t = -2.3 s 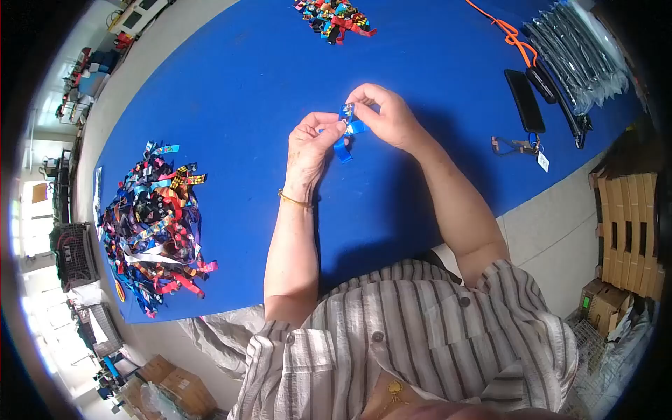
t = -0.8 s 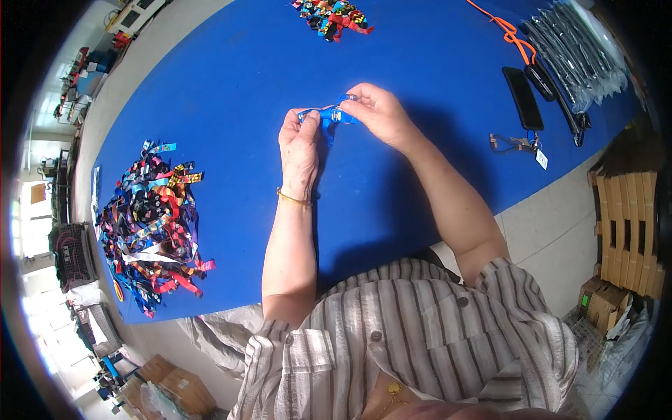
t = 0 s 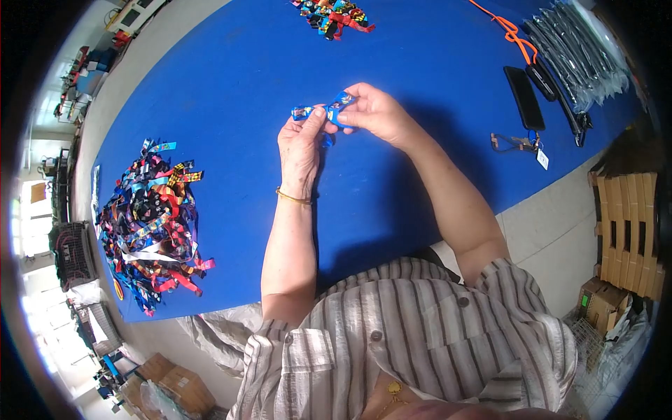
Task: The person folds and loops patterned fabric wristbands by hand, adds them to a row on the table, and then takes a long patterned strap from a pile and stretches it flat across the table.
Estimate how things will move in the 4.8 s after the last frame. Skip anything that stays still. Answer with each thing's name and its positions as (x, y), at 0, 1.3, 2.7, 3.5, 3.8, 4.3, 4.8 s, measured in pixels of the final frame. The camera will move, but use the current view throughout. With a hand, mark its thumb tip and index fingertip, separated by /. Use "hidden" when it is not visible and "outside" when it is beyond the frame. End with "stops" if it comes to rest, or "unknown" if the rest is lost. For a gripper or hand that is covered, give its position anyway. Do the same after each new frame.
blue patterned fabric wristband: (329, 114) (343, 124) (347, 121) (348, 119) (343, 118) (344, 117) (348, 112)
left hand: (319, 110)/(324, 107) (338, 121)/(342, 117) (344, 122)/(341, 116) (346, 122)/(342, 115) (342, 120)/(334, 114) (337, 116)/(340, 113) (333, 111)/(334, 109)
right hand: (338, 114)/(337, 102) (347, 107)/(349, 109) (350, 110)/(345, 105) (352, 100)/(348, 96) (355, 105)/(348, 100) (350, 102)/(349, 102) (352, 98)/(350, 99)

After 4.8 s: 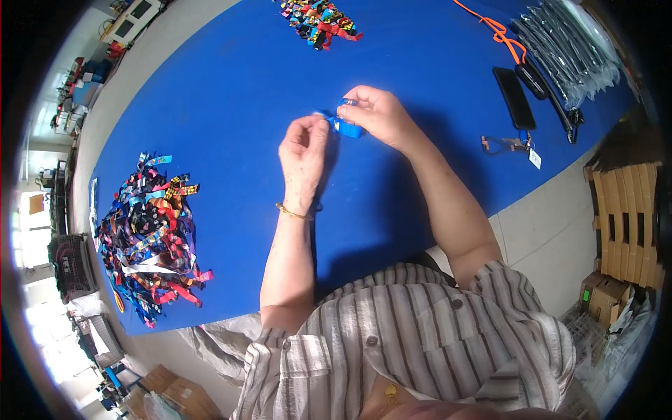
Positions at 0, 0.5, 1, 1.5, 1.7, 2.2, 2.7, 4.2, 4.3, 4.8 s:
blue patterned fabric wristband: (337, 123) (334, 126) (344, 133) (335, 132) (335, 128) (340, 116) (343, 110) (349, 136) stops
left hand: (322, 122)/(323, 120) (323, 128)/(327, 127) (336, 132)/(336, 133) (327, 126)/(326, 129) (327, 127)/(328, 127) (329, 130)/(333, 118) (319, 129)/(326, 130) (331, 139)/(334, 133) (335, 141)/(339, 134) (342, 142)/(341, 133)
right hand: (340, 109)/(339, 109) (351, 92)/(348, 90) (336, 115)/(338, 119) (339, 123)/(338, 124) (339, 122)/(340, 119) (347, 109)/(350, 106) (350, 105)/(351, 104) (349, 121)/(367, 116) (355, 115)/(372, 110) (367, 156)/(375, 143)

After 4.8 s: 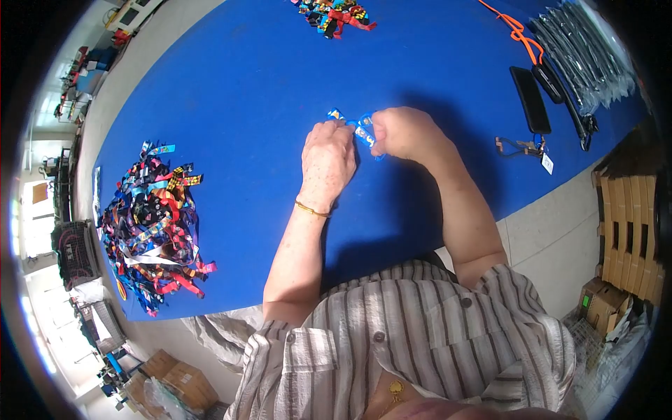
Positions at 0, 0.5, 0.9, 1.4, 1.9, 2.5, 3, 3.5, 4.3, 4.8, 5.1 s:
left hand: (352, 137)/(351, 127) (376, 153)/(352, 127) stops
right hand: (377, 153)/(386, 139) (370, 106)/(374, 99) (336, 115)/(335, 107) (339, 108)/(343, 105) (359, 101)/(373, 98) (366, 120)/(369, 112) (366, 117)/(375, 106) (375, 113)/(377, 104) (376, 112)/(378, 105) (341, 108)/(342, 101) (340, 106)/(342, 102)

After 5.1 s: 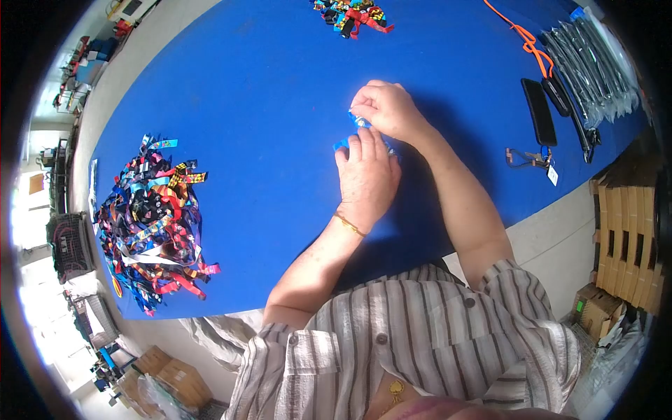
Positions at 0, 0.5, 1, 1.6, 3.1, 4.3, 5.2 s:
right hand: (357, 109)/(359, 105) (363, 105)/(367, 101) (347, 160)/(365, 143) (429, 284)/(465, 292) (477, 263)/(513, 285) (374, 125)/(378, 118) (380, 123)/(383, 116)

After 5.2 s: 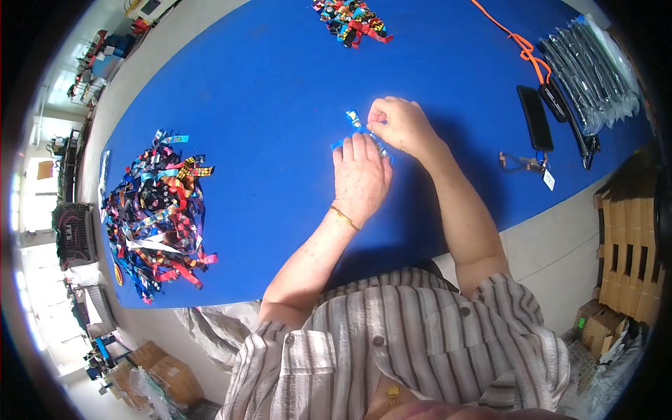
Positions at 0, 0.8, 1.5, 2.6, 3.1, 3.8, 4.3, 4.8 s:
blue patterned fabric wristband: (364, 131) (366, 135) (372, 100) (366, 38) (366, 39) (366, 35) (361, 38) (359, 38)
left hand: (383, 159)/(367, 134) (355, 142)/(354, 130) (318, 116)/(322, 111) (324, 110)/(327, 108) stops
right hand: (374, 125)/(377, 119) (373, 129)/(375, 119) (381, 96)/(384, 93) (370, 32)/(370, 26) (368, 28)/(369, 19) (372, 31)/(372, 29) (361, 38)/(362, 29) (348, 42)/(358, 28)

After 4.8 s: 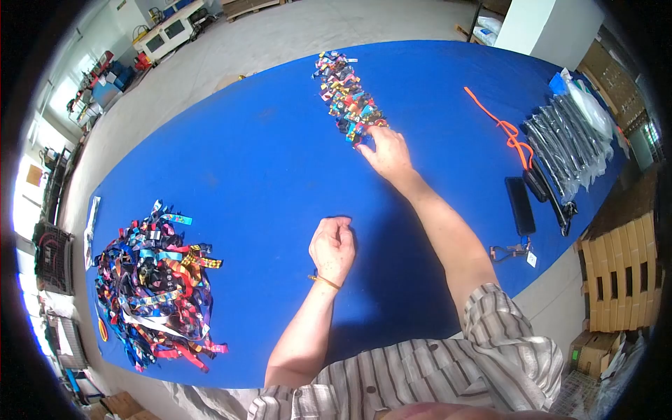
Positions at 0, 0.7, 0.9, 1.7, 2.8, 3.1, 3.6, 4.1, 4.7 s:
left hand: (344, 223)/(346, 221) (343, 228)/(345, 224) (343, 228)/(346, 224) (339, 223)/(342, 221) (341, 224)/(344, 222) (339, 225)/(343, 222) (339, 223)/(341, 220) (338, 224)/(340, 220) (312, 240)/(314, 234)
right hand: (360, 147)/(370, 133) (367, 165)/(375, 149) (356, 214)/(357, 203) (363, 218)/(363, 209) unknown

